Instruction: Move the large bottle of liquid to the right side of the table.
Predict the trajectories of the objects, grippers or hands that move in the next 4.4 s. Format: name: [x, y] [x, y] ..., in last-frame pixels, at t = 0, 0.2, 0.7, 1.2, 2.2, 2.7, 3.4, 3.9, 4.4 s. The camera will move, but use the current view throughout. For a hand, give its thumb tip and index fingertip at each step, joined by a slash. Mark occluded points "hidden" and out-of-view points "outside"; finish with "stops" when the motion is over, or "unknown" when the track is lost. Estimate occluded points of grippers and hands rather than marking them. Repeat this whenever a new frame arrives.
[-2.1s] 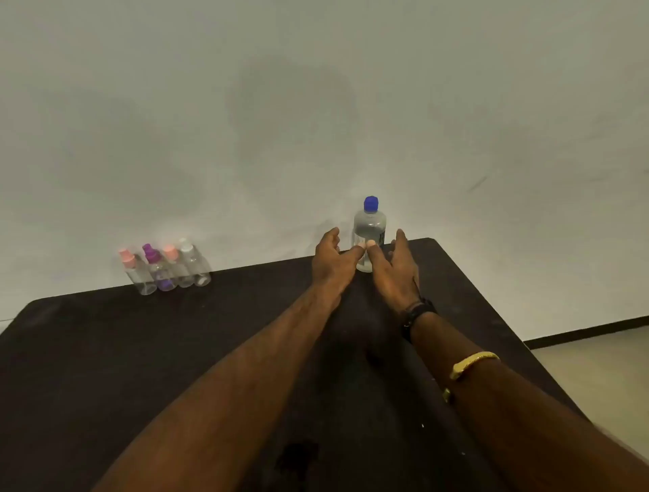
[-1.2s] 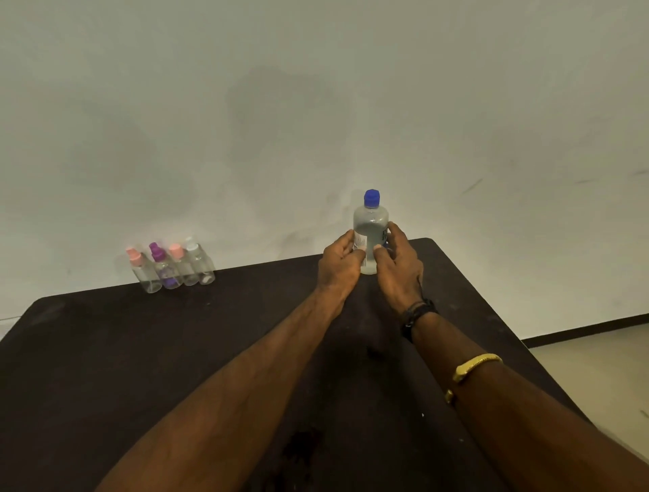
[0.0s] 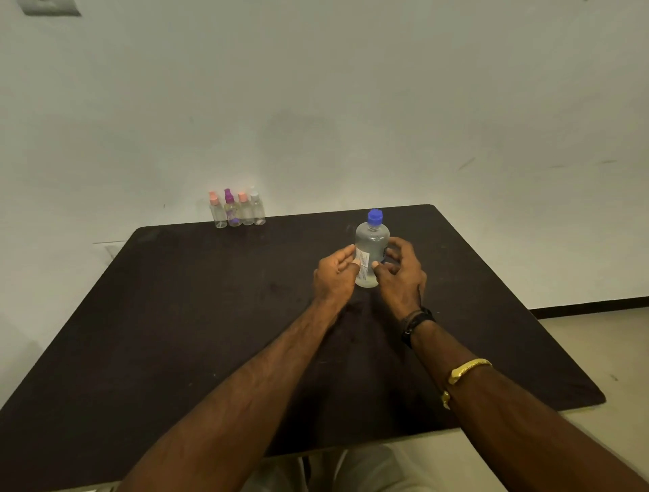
blue bottle cap: [375, 217] [373, 224] [371, 229] stops
left hand: [354, 263]/[350, 246] [353, 272]/[349, 255] [354, 277]/[349, 261] [343, 255]/[328, 239] [259, 252]/[215, 206] [216, 253]/[166, 215] [217, 228]/[184, 218] [223, 221]/[194, 214] [233, 217]/[216, 207]
right hand: [373, 262]/[389, 239] [373, 270]/[388, 247] [370, 276]/[384, 251] [369, 259]/[400, 226] [271, 245]/[295, 199] [230, 242]/[251, 195] [239, 212]/[251, 203] [248, 219]/[267, 206] [243, 217]/[257, 203]

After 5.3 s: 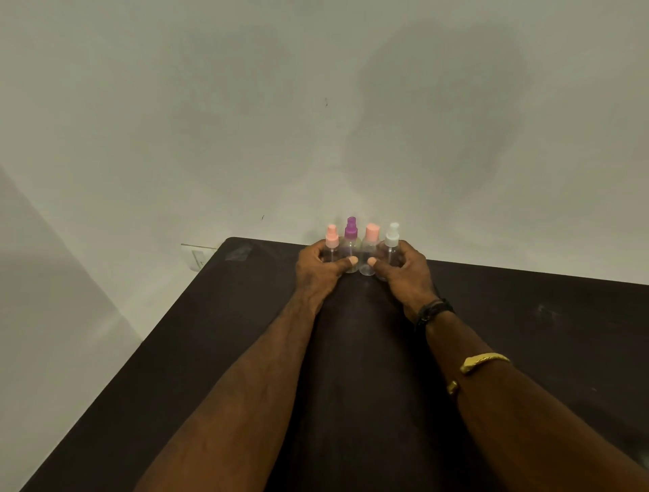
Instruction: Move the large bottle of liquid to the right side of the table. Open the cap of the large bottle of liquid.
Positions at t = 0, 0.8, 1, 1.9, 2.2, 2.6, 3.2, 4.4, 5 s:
small clear bottle with pink spray top: [332, 249] [337, 336] [340, 358] [356, 414] [346, 419] [346, 425] [347, 436] stops
small clear bottle with purple spray top: [351, 246] [366, 337] [371, 364] [386, 413] stops
small clear bottle with pink flip cap: [370, 250] [398, 341] [409, 368] [432, 419] [437, 427] stops
small clear bottle for white spray top: [390, 253] [430, 350] [443, 378] [468, 433] [476, 444] [490, 441] [495, 461] stops
white spray top with tube: [392, 233] [435, 321] [449, 345] [469, 395] [479, 406] [495, 402] [508, 424] stops
left hand: [355, 261]/[345, 247] [373, 348]/[353, 327] [377, 371]/[357, 346] [393, 436]/[361, 394] [385, 442]/[355, 399] [388, 451]/[349, 404] [398, 433]/[311, 363] outside outside
right hand: [370, 259]/[378, 248] [396, 351]/[408, 334] [406, 380]/[420, 357] [430, 431]/[452, 403] [437, 443]/[461, 411] [451, 445]/[480, 407] [460, 430]/[508, 379] outside outside

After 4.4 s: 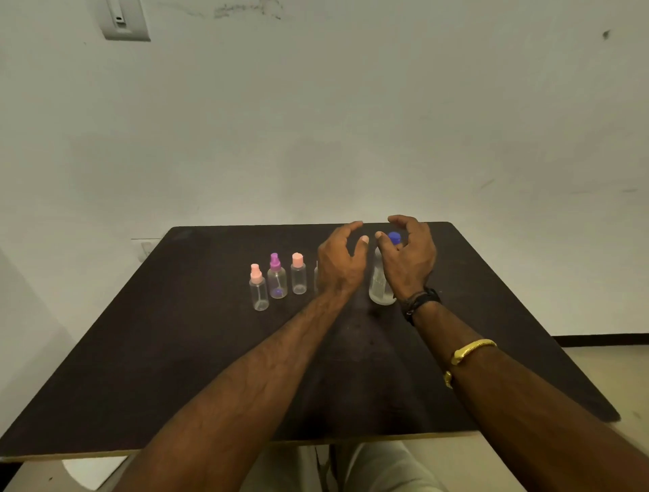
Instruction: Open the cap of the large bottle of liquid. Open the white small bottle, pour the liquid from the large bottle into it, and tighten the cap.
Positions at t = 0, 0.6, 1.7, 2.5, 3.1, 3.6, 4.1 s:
large clear bottle of liquid: [380, 279] [390, 275] [392, 271] stops
blue bottle cap: [393, 238] [395, 240] [419, 253] [418, 300] [411, 305] stops
left hand: [362, 236]/[357, 221] [377, 259]/[383, 237] [387, 271]/[372, 244] [387, 303]/[364, 273] [383, 298]/[364, 271] [354, 279]/[346, 258] [324, 277]/[310, 256]
right hand: [380, 232]/[390, 220] [393, 247]/[402, 232] [418, 256]/[426, 246] [411, 303]/[416, 288] [404, 304]/[417, 280] [393, 259]/[398, 248] [332, 265]/[331, 244]

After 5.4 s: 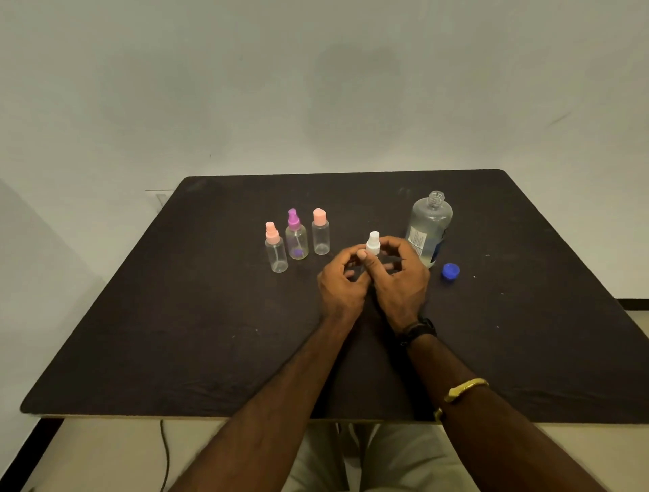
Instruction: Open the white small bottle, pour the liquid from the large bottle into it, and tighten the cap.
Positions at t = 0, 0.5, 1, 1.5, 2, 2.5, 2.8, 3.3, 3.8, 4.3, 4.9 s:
small clear bottle for white spray top: [366, 270] [372, 270] [369, 270] [369, 270] [370, 269] [364, 270] [363, 263] [367, 259] [367, 258] [374, 261] [380, 264]
white spray top with tube: [373, 242] [377, 244] [377, 243] [378, 244] [384, 242] [381, 239] [378, 228] [392, 199] [409, 209] [405, 252] [397, 271]
left hand: [370, 262]/[363, 245] [371, 265]/[371, 248] [371, 268]/[366, 246] [379, 273]/[371, 247] [378, 272]/[371, 248] [374, 268]/[367, 249] [373, 268]/[360, 243] [377, 268]/[364, 246] [376, 266]/[361, 247] [384, 272]/[367, 249] [388, 279]/[370, 253]
right hand: [365, 249]/[378, 238] [363, 249]/[388, 231] [377, 250]/[381, 234] [368, 251]/[384, 236] [375, 247]/[392, 228] [364, 241]/[388, 216] [371, 233]/[390, 203] [390, 198]/[412, 168] [405, 207]/[422, 193] [404, 255]/[413, 248] [397, 271]/[405, 273]

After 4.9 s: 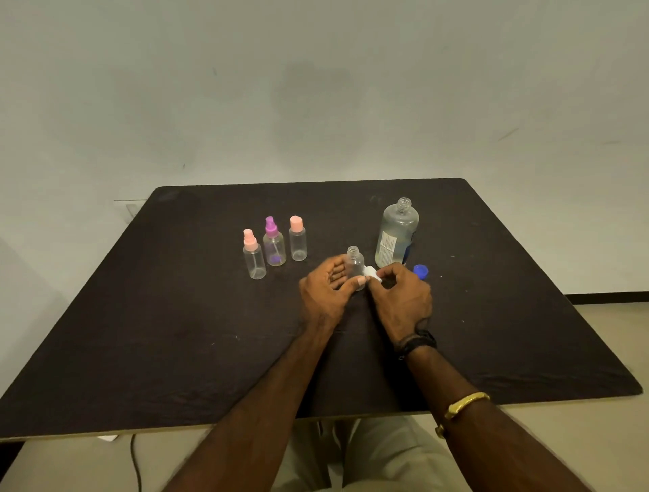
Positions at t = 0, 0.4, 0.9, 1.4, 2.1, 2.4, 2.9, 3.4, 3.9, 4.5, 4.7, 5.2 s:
large clear bottle of liquid: [396, 233] [396, 233] [396, 233] [401, 226] [394, 221] [386, 221] [389, 229] [394, 230] [397, 230] [398, 226] stops
right hand: [371, 273]/[379, 275] [368, 278]/[379, 275] [389, 236]/[402, 226] [377, 229]/[420, 208] [373, 227]/[413, 203] [368, 235]/[395, 200] [382, 245]/[384, 206] [389, 240]/[386, 208] [392, 239]/[385, 209] [394, 237]/[386, 206] stops

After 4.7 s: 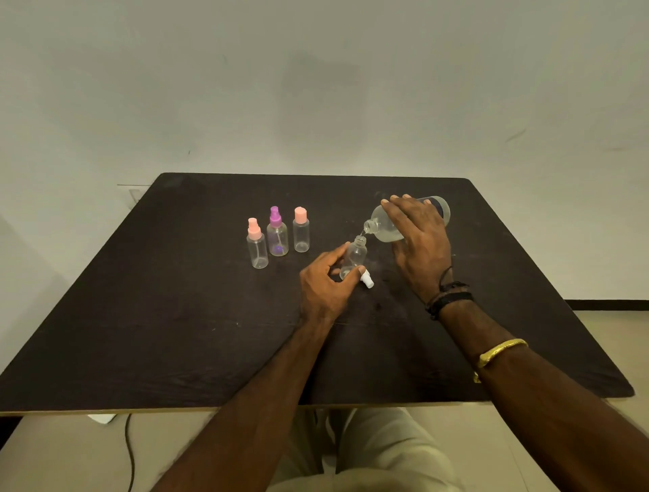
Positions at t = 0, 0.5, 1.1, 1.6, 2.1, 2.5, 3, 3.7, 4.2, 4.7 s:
large clear bottle of liquid: [406, 218] [406, 218] [407, 218] [409, 217] [409, 218] [408, 218] [409, 219] [402, 226] [405, 222] [396, 227]
right hand: [402, 232]/[393, 199] [399, 231]/[392, 200] [401, 233]/[392, 200] [404, 232]/[392, 199] [407, 233]/[394, 199] [405, 234]/[393, 200] [406, 234]/[393, 201] [397, 239]/[391, 207] [400, 237]/[389, 204] [390, 241]/[388, 207]

